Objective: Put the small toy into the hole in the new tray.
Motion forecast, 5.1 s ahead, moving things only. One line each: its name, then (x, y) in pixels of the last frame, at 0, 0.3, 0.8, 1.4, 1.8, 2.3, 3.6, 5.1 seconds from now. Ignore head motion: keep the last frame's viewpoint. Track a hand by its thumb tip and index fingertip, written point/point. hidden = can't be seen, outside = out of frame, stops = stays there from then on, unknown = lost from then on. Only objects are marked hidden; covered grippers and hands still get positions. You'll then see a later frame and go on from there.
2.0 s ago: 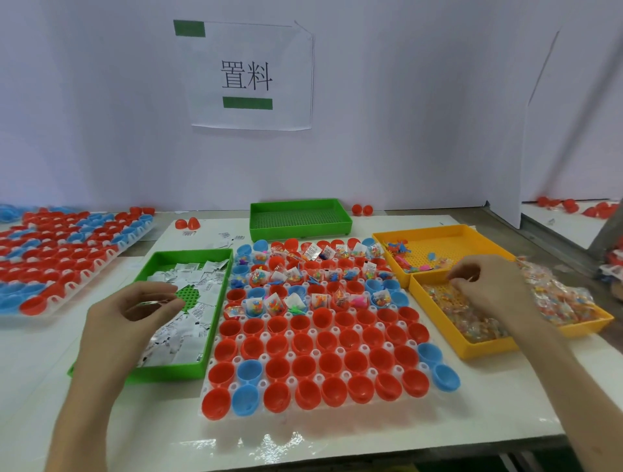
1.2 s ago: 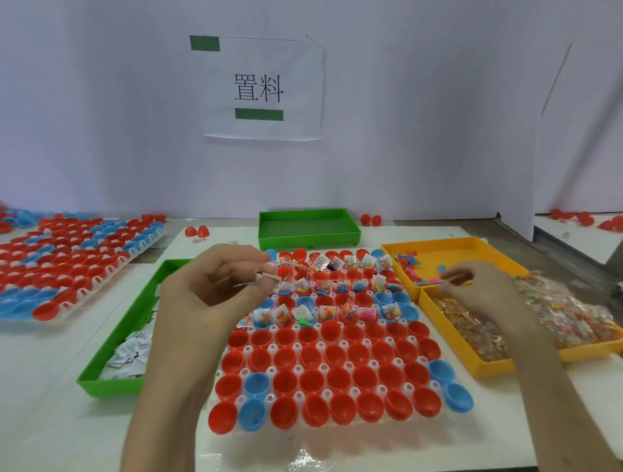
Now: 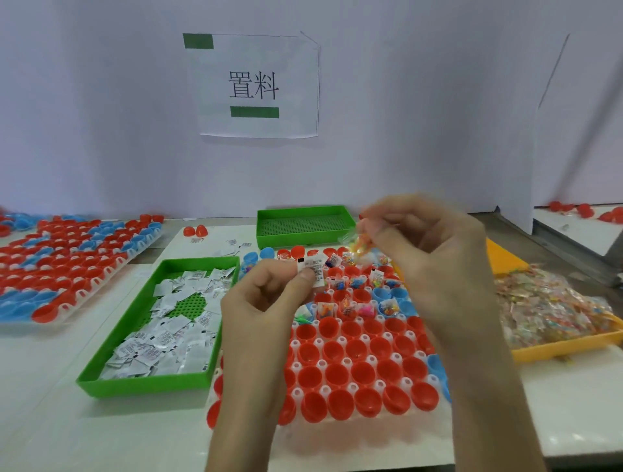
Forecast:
white paper label: (311, 271) (316, 255) (278, 265) (288, 270) (287, 274) (314, 273) (362, 282) (405, 303)
clear packet of toy parts: (358, 243) (320, 260) (282, 270) (295, 276) (295, 278) (315, 284) (358, 287) (404, 305)
small pink toy: hidden hidden hidden (426, 248) (430, 232) (374, 238) hidden hidden
left hand: (316, 273)/(313, 276) (318, 274)/(318, 259) (278, 276)/(275, 263) (286, 279)/(287, 268) (289, 283)/(291, 270) (308, 285)/(307, 264) (292, 301)/(301, 289) (194, 335)/(198, 318)
right hand: (363, 217)/(361, 210) (333, 239)/(321, 234) (390, 231)/(377, 231) (424, 252)/(423, 250) (425, 237)/(430, 235) (381, 226)/(373, 225) (357, 287)/(362, 276) (400, 309)/(406, 304)

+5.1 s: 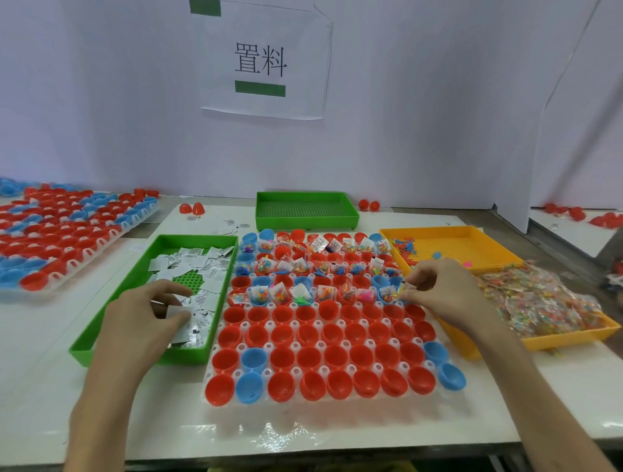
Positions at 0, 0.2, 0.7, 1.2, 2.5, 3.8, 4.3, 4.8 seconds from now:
white paper label: (177, 313) (177, 314) (177, 314) (178, 314) (295, 244) (311, 247) (310, 252) (314, 253)
clear packet of toy parts: hidden hidden hidden hidden (401, 226) (309, 250) (307, 255) (311, 257)
left hand: (192, 311)/(197, 294) (190, 312)/(196, 295) (193, 311)/(197, 296) (194, 311)/(197, 296) (296, 252)/(300, 236) (301, 252)/(307, 246) (303, 253)/(307, 252) (308, 253)/(310, 252)
right hand: (398, 296)/(405, 291) (398, 299)/(402, 286) (403, 292)/(406, 288) (399, 297)/(404, 292) (409, 222)/(406, 211) (429, 239)/(419, 230) (414, 249)/(415, 251) (422, 225)/(415, 228)

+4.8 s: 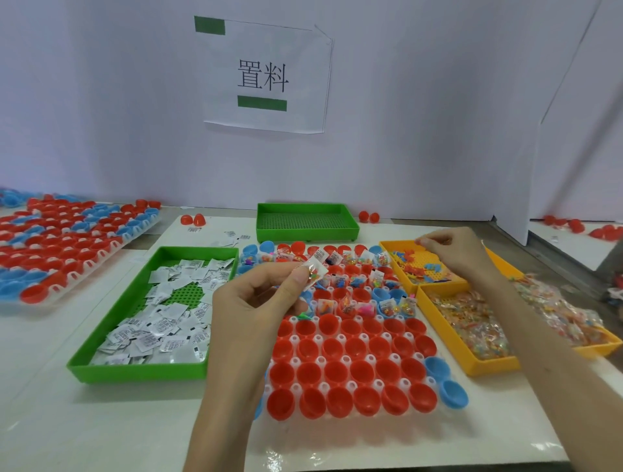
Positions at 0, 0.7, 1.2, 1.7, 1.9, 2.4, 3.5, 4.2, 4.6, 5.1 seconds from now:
white paper label: (314, 270) (339, 268) (325, 268) (330, 267) (328, 269) (349, 280) (402, 347) (402, 341) (400, 342) (404, 338)
clear packet of toy parts: (311, 273) (338, 276) (323, 274) (327, 274) (327, 278) (347, 284) (402, 349) (400, 344) (400, 344) (404, 339)
small orange-red toy: (419, 242) (330, 251) hidden hidden hidden hidden hidden hidden hidden hidden
left hand: (309, 270)/(311, 268) (348, 277)/(328, 265) (318, 272)/(310, 265) (328, 272)/(324, 266) (324, 274)/(323, 274) (330, 288)/(333, 280) (221, 254)/(229, 259) (221, 256)/(229, 260) (217, 255)/(224, 261) (202, 257)/(208, 262)
right hand: (421, 238)/(415, 241) (333, 258)/(337, 254) (332, 274)/(319, 257) (330, 277)/(327, 261) (330, 279)/(326, 266) (354, 278)/(356, 268) (398, 345)/(398, 349) (401, 344)/(398, 341) (398, 346)/(396, 338) (399, 346)/(393, 334)

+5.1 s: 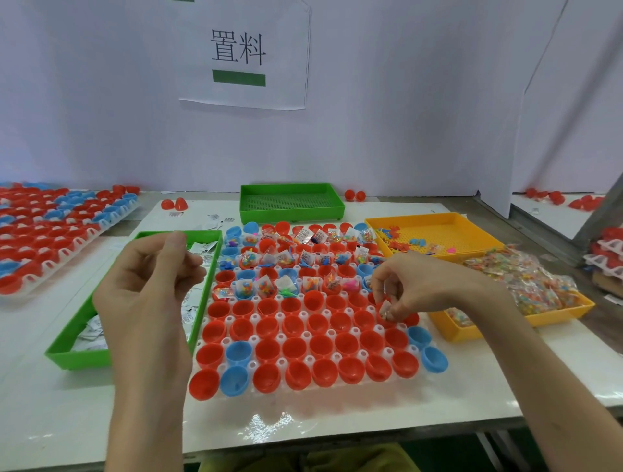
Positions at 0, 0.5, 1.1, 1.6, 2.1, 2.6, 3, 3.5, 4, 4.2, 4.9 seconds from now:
white paper label: hidden hidden (176, 300) (163, 288) (153, 284) (256, 259) (271, 264) (287, 257) (262, 261) (254, 258) (254, 258)
clear packet of toy parts: hidden hidden (448, 268) (424, 245) (357, 229) (279, 259) (276, 267) (287, 264) (266, 264) (257, 261) (258, 262)
left hand: (176, 236)/(183, 241) (174, 309)/(180, 295) (181, 293)/(176, 288) (155, 282)/(159, 276) (149, 277)/(146, 266) (260, 256)/(259, 259) (284, 267)/(267, 262) (286, 270)/(282, 265) (260, 263)/(253, 249) (254, 263)/(245, 244) (245, 266)/(246, 241)
right hand: (383, 318)/(377, 307) (432, 264)/(431, 257) (448, 264)/(448, 267) (426, 237)/(427, 239) (365, 215)/(363, 213) (292, 254)/(292, 247) (276, 271)/(269, 258) (286, 270)/(279, 260) (348, 240)/(338, 223) (404, 221)/(397, 221) (400, 252)/(399, 252)

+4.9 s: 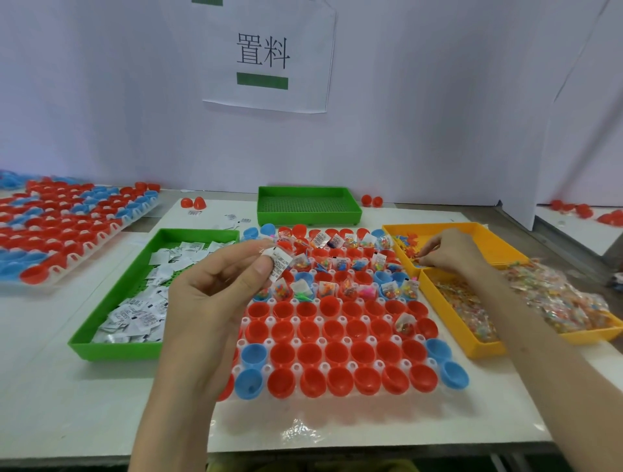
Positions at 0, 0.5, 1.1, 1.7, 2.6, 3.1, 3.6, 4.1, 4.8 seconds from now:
white paper label: (277, 262) (276, 263) (318, 269) (316, 264) (308, 261) (312, 265) (316, 268) (430, 285) (432, 319)
clear packet of toy parts: (280, 266) (279, 266) (318, 274) (315, 270) (305, 253) (312, 268) (316, 271) (427, 288) (432, 321)
small blue toy: hidden (424, 239) (312, 251) (320, 250) (322, 259) (324, 264) (333, 268) (437, 279) (432, 300)
left hand: (268, 270)/(270, 244) (272, 270)/(268, 247) (314, 272)/(308, 255) (320, 270)/(304, 259) (313, 277)/(297, 244) (304, 270)/(304, 253) (315, 275)/(303, 260) (265, 266)/(269, 254) (250, 261)/(257, 254)
right hand: (418, 261)/(417, 260) (424, 243)/(421, 238) (321, 255)/(323, 248) (326, 249)/(325, 245) (305, 264)/(309, 237) (308, 273)/(310, 257) (314, 276)/(318, 261) (431, 288)/(431, 273) (438, 322)/(432, 319)

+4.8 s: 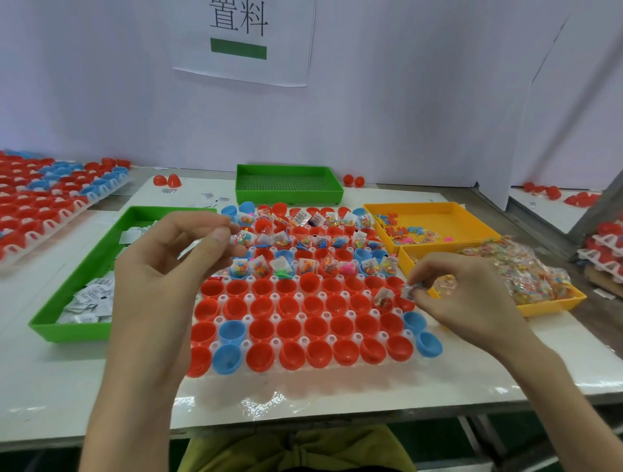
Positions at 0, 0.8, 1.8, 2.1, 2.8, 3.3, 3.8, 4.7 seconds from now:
small blue toy: (410, 274) (405, 294) (402, 291) (400, 291) (406, 288) (404, 289) hidden hidden
left hand: (225, 233)/(231, 224) (228, 236)/(233, 225) (160, 272)/(169, 258) (175, 272)/(180, 265) (173, 272)/(177, 257) (178, 275)/(180, 258) (175, 277)/(177, 267) (155, 248)/(147, 229)
right hand: (415, 296)/(409, 292) (401, 306)/(396, 299) (408, 307)/(400, 285) (402, 305)/(395, 289) (400, 305)/(400, 291) (398, 306)/(399, 286) (404, 282)/(403, 275) (456, 285)/(454, 279)

